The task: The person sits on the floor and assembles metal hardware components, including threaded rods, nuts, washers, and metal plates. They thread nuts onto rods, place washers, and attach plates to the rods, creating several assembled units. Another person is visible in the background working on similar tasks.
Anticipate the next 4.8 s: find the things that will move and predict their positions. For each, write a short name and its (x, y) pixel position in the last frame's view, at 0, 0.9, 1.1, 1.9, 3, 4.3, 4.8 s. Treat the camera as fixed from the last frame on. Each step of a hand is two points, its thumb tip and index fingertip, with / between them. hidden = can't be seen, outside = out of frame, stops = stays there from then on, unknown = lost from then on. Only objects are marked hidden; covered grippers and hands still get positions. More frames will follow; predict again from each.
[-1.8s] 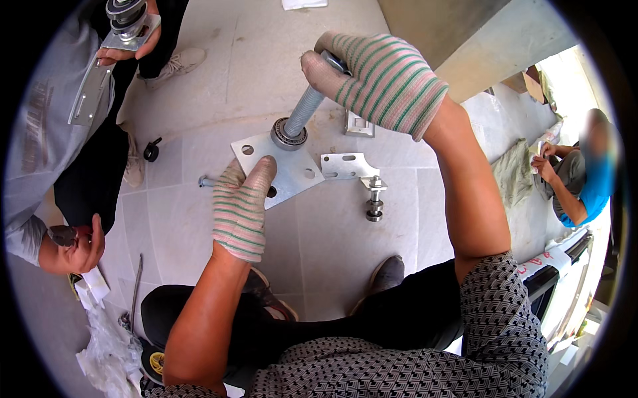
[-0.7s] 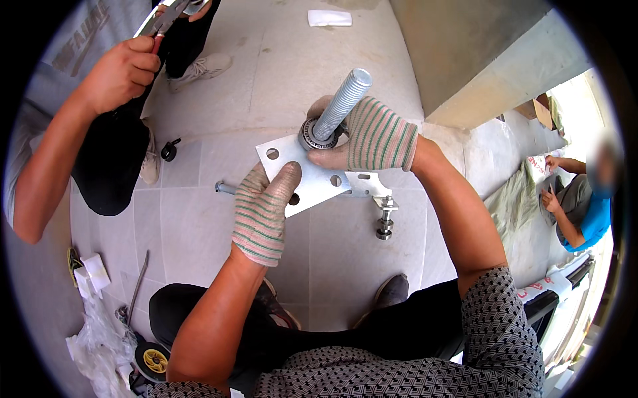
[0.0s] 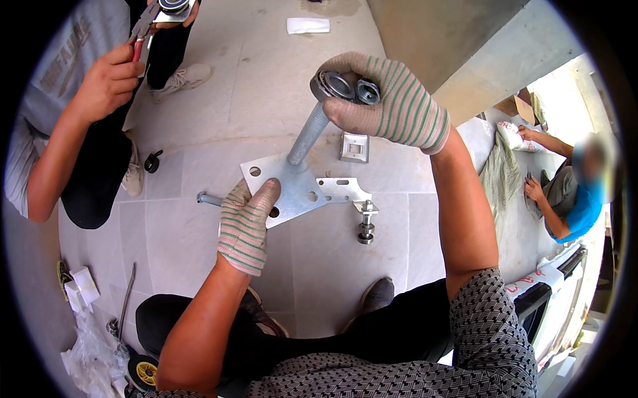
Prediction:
square metal plate with threaded rod: (288, 181) (290, 187) (268, 175) (242, 176) (275, 184) (284, 187) (286, 186)
round roller bearing: (333, 88) (345, 82) (344, 108) (312, 225) stops
large hex nut with set screws: (368, 93) (373, 85) (363, 104) hidden (326, 69) (313, 89) (320, 89)
left hand: (274, 181)/(281, 180) (273, 185)/(276, 177) (248, 174)/(251, 166) (222, 176)/(227, 166) (260, 182)/(264, 171) (268, 186)/(274, 176) (269, 189)/(273, 177)
right hand: (325, 111)/(326, 80) (332, 91)/(337, 77) (329, 116)/(337, 103) (315, 234)/(320, 218) (324, 79)/(314, 55) (323, 96)/(304, 73) (319, 102)/(309, 70)

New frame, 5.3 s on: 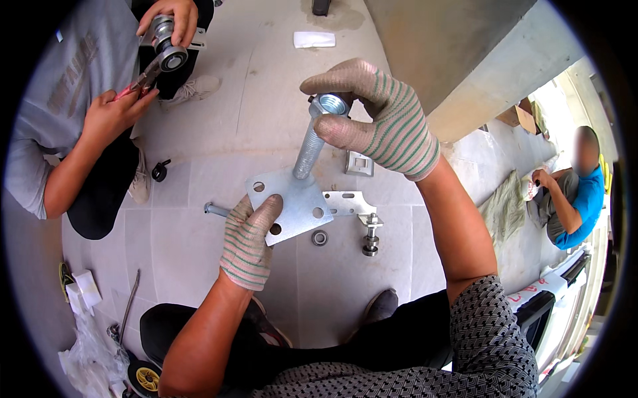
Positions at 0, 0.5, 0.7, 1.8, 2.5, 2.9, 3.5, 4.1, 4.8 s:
large hex nut with set screws: (329, 106) (328, 114) (325, 116) (322, 110) (331, 112) (318, 101) (315, 104) (337, 120) (335, 126)
right hand: (313, 131)/(311, 91) (301, 142)/(320, 99) (299, 143)/(320, 101) (329, 120)/(328, 99) (310, 136)/(350, 112) (349, 75)/(345, 89) (380, 50)/(323, 50) (405, 50)/(334, 47) (392, 51)/(332, 62)

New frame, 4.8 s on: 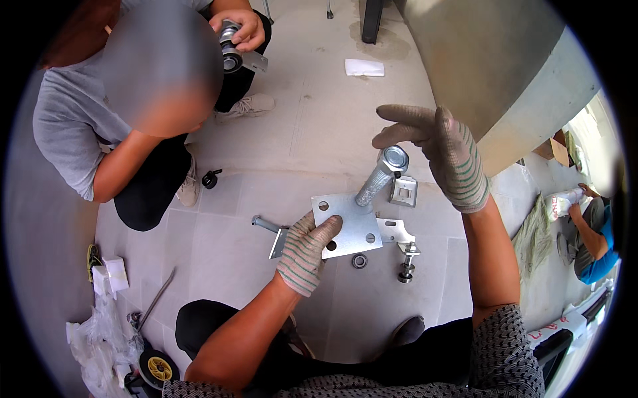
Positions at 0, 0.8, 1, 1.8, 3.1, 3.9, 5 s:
square metal plate with threaded rod: (351, 218) (358, 220) (353, 218) (342, 210) (336, 202) (330, 205) (334, 209)
large hex nut with set screws: (394, 160) (405, 168) (399, 165) (384, 163) (365, 159) (350, 154) (355, 164)
left hand: (337, 217)/(344, 209) (345, 221)/(348, 211) (344, 218)/(349, 209) (329, 210)/(332, 201) (325, 208)/(324, 197) (317, 205)/(316, 197) (323, 207)/(322, 202)
right hand: (445, 100)/(392, 101) (467, 86)/(412, 101) (443, 91)/(388, 110) (452, 92)/(405, 111) (438, 103)/(389, 101) (406, 117)/(365, 106) (414, 114)/(370, 112)

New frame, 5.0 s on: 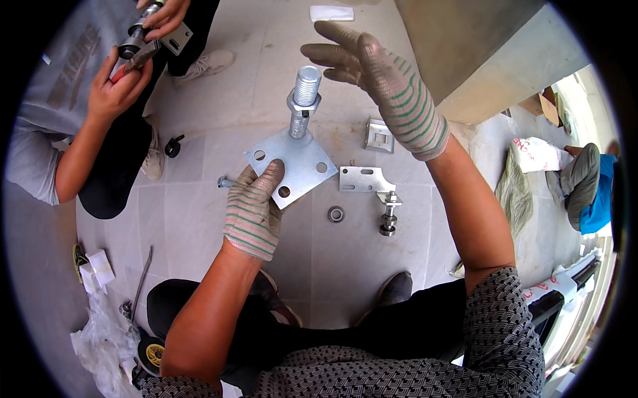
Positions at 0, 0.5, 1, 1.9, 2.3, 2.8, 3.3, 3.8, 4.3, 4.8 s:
square metal plate with threaded rod: (292, 159) (296, 165) (293, 162) (290, 162) (296, 164) (293, 160) (301, 162) (305, 169) (309, 164) (297, 159)
large hex nut with set screws: (304, 101) (317, 116) (303, 110) (300, 113) (308, 119) (299, 113) (308, 120) (315, 130) (320, 127) (304, 121)
left hand: (277, 159)/(279, 153) (280, 164)/(281, 157) (278, 161)/(280, 154) (276, 160)/(278, 153) (279, 162)/(281, 153) (275, 159)/(278, 152) (280, 159)/(283, 153) (284, 162)/(288, 155) (289, 164)/(293, 153) (277, 159)/(281, 149)
right hand: (372, 31)/(320, 41) (362, 31)/(324, 70) (382, 27)/(335, 53) (365, 31)/(305, 66) (372, 32)/(315, 69) (398, 27)/(342, 57) (373, 35)/(312, 61) (368, 33)/(328, 73) (382, 37)/(334, 66) (361, 42)/(307, 74)

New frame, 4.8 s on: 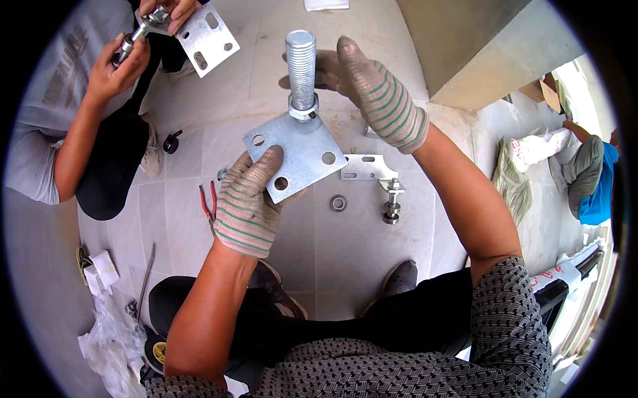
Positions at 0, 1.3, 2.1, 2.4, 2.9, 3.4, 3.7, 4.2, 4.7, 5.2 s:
square metal plate with threaded rod: (297, 147) (304, 156) (298, 152) (293, 151) (266, 145) (258, 152) (259, 153) (258, 147) (282, 155) (301, 164)
round roller bearing: (338, 203) (338, 203) (338, 203) (338, 203) (338, 203) (334, 204) (331, 204) (318, 120) (350, 66) (347, 63)
large hex nut with set screws: (303, 108) (314, 122) (306, 120) (301, 120) (269, 111) (260, 119) (261, 121) (259, 118) (284, 129) (307, 141)
left hand: (276, 148)/(281, 138) (285, 152)/(289, 142) (277, 150)/(280, 141) (273, 150)/(277, 140) (242, 146)/(248, 141) (235, 149)/(242, 144) (237, 148)/(246, 145) (238, 145)/(243, 142) (266, 153)/(265, 148) (287, 163)/(286, 156)
right hand: (360, 25)/(305, 61) (355, 33)/(316, 69) (344, 37)/(302, 68) (351, 38)/(307, 66) (327, 185)/(332, 165) (349, 214)/(335, 196) (343, 212)/(333, 196) (334, 132)/(322, 100) (355, 95)/(341, 50) (356, 93)/(338, 48)

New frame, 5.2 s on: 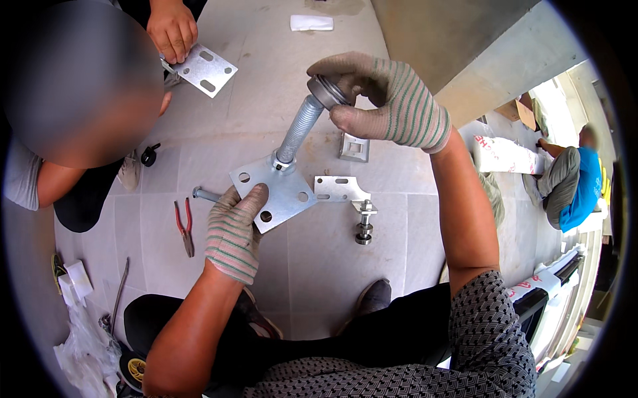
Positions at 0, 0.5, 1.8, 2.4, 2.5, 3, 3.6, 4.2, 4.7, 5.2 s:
round roller bearing: (328, 93) (305, 104) (249, 171) (267, 164) (266, 163) (262, 166) (264, 164) (264, 159) (318, 99) (335, 81)
right hand: (333, 117)/(319, 72) (351, 98)/(318, 79) (301, 156)/(285, 115) (303, 155)/(292, 120) (303, 162)/(287, 121) (298, 174)/(281, 126) (299, 169)/(283, 126) (303, 163)/(289, 116) (308, 136)/(301, 85) (324, 99)/(310, 69)

